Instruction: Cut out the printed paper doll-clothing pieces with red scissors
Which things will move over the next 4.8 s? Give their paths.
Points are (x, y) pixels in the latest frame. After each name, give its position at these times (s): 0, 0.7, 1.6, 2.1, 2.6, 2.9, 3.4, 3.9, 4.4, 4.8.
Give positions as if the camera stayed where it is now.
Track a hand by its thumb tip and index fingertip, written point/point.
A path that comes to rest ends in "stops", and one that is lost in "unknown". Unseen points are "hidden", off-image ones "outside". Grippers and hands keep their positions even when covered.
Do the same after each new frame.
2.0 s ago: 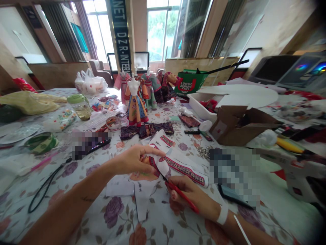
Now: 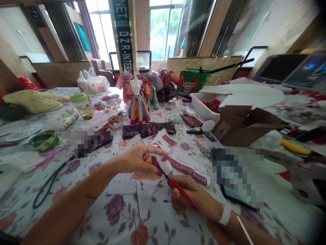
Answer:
left hand: (161, 174)/(167, 156) (158, 165)/(164, 152) (158, 169)/(167, 153) (159, 169)/(167, 153) (159, 169)/(167, 153) (159, 170)/(168, 154) (162, 171)/(168, 154) (162, 171)/(169, 154) (162, 171)/(169, 153) (162, 169)/(168, 154)

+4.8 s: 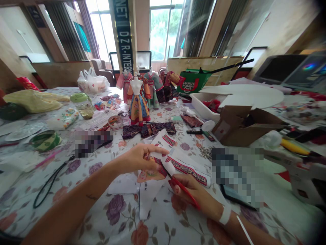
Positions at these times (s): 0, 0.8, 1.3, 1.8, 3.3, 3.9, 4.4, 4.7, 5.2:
red-handled scissors: (176, 182) (176, 181) (176, 182) (176, 182) (176, 181) (177, 181) (175, 180) (180, 170) (181, 169)
paper piece with orange and maroon doll-clothing print: (151, 176) (152, 177) (152, 177) (152, 177) (152, 178) (153, 178) (152, 176) (152, 161) (156, 159)
left hand: (162, 168)/(169, 154) (163, 169)/(170, 156) (163, 169)/(169, 156) (163, 170)/(170, 156) (165, 171)/(171, 157) (164, 171)/(172, 157) (161, 172)/(168, 151) (151, 152)/(155, 134) (159, 151)/(155, 143)
right hand: (171, 185)/(178, 192) (173, 185)/(178, 192) (172, 185)/(177, 191) (172, 186)/(177, 193) (174, 181)/(174, 190) (175, 181)/(176, 190) (172, 180)/(175, 190) (176, 169)/(182, 181) (175, 166)/(180, 179)

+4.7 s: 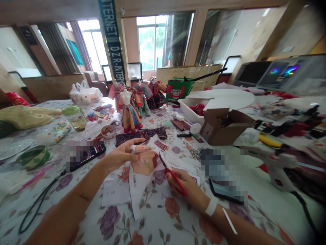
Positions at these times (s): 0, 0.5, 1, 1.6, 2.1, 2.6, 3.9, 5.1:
red-handled scissors: (170, 172) (170, 172) (167, 174) (166, 180) (166, 181) (162, 178) (162, 175) (163, 175)
left hand: (141, 158)/(145, 140) (148, 156)/(146, 149) (148, 154)/(152, 152) (151, 156)/(152, 151) (150, 157)/(151, 150) (144, 151)/(151, 148) (149, 157)/(150, 148) (152, 159)/(153, 150)
right hand: (165, 171)/(172, 183) (164, 169)/(171, 182) (162, 173)/(170, 185) (162, 184)/(166, 189) (165, 185)/(171, 193) (157, 181)/(163, 188) (159, 176)/(167, 192) (161, 175)/(168, 189)

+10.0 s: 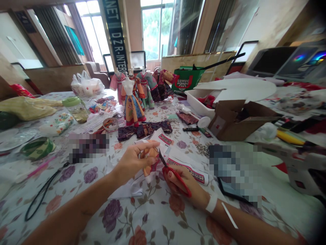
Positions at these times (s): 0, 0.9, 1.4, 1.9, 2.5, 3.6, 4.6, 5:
red-handled scissors: (170, 170) (167, 177) (167, 179) (167, 183) (167, 189) (167, 190) (169, 177) (168, 174)
paper piece with orange and maroon doll-clothing print: (147, 169) (139, 163) (133, 164) (133, 168) (133, 174) (133, 175) (139, 163) (144, 165)
left hand: (157, 160)/(159, 145) (147, 150)/(151, 142) (142, 152)/(149, 149) (142, 160)/(150, 157) (144, 174)/(157, 168) (140, 178)/(158, 171) (149, 157)/(153, 145) (151, 150)/(153, 145)
right hand: (166, 170)/(173, 185) (164, 182)/(175, 192) (164, 185)/(172, 192) (161, 191)/(169, 195) (163, 199)/(171, 201) (163, 200)/(172, 201) (167, 182)/(175, 190) (165, 176)/(173, 190)

